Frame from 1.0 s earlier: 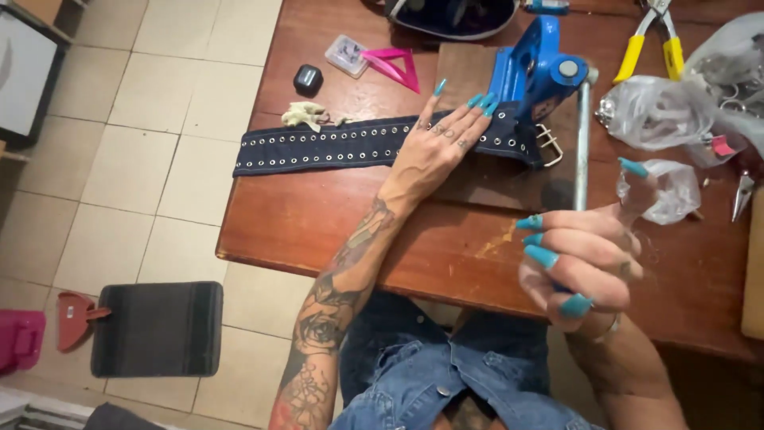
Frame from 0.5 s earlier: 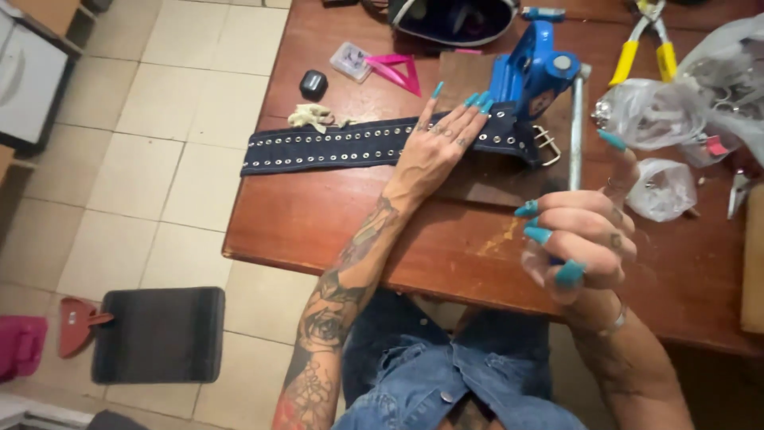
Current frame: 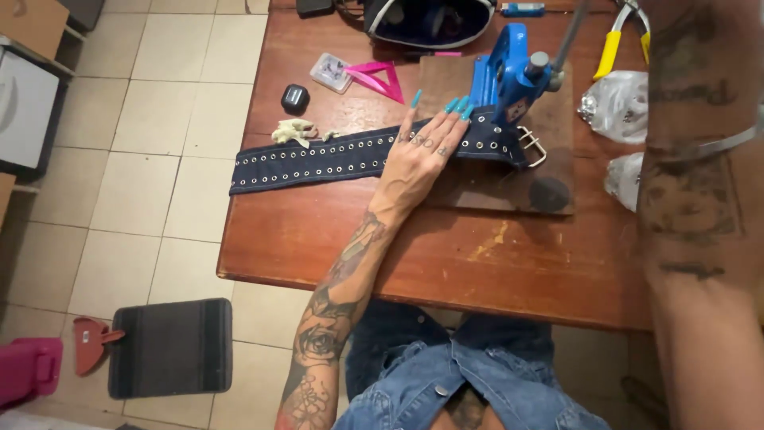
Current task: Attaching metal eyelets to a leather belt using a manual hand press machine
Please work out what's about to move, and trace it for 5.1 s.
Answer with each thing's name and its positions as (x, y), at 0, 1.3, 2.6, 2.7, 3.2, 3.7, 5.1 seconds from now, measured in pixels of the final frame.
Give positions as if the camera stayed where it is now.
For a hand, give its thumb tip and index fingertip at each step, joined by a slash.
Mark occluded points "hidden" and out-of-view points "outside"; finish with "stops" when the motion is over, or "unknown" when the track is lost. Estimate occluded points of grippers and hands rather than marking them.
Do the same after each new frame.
dark belt with metal eyelets and buckle: (380, 153) (384, 153) (411, 187) stops
left hand: (449, 141)/(467, 121) (453, 136)/(469, 117) (450, 224)/(458, 185) (447, 223)/(452, 188) (447, 226)/(452, 191) (456, 219)/(458, 183) (440, 217)/(446, 187)

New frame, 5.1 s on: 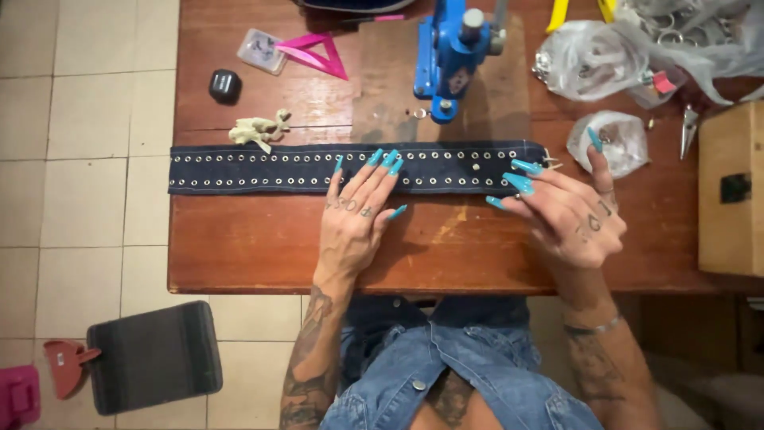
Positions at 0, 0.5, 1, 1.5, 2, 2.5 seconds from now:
left hand: (393, 207)/(396, 174) (405, 206)/(404, 168) (410, 208)/(405, 168) (408, 209)/(407, 170) (515, 176)/(508, 152) (628, 121)/(595, 117)
right hand: (504, 196)/(525, 191) (529, 152)/(543, 147) (505, 122)/(528, 110) (508, 109)/(518, 100) (652, 135)/(665, 122) (651, 134)/(656, 119)

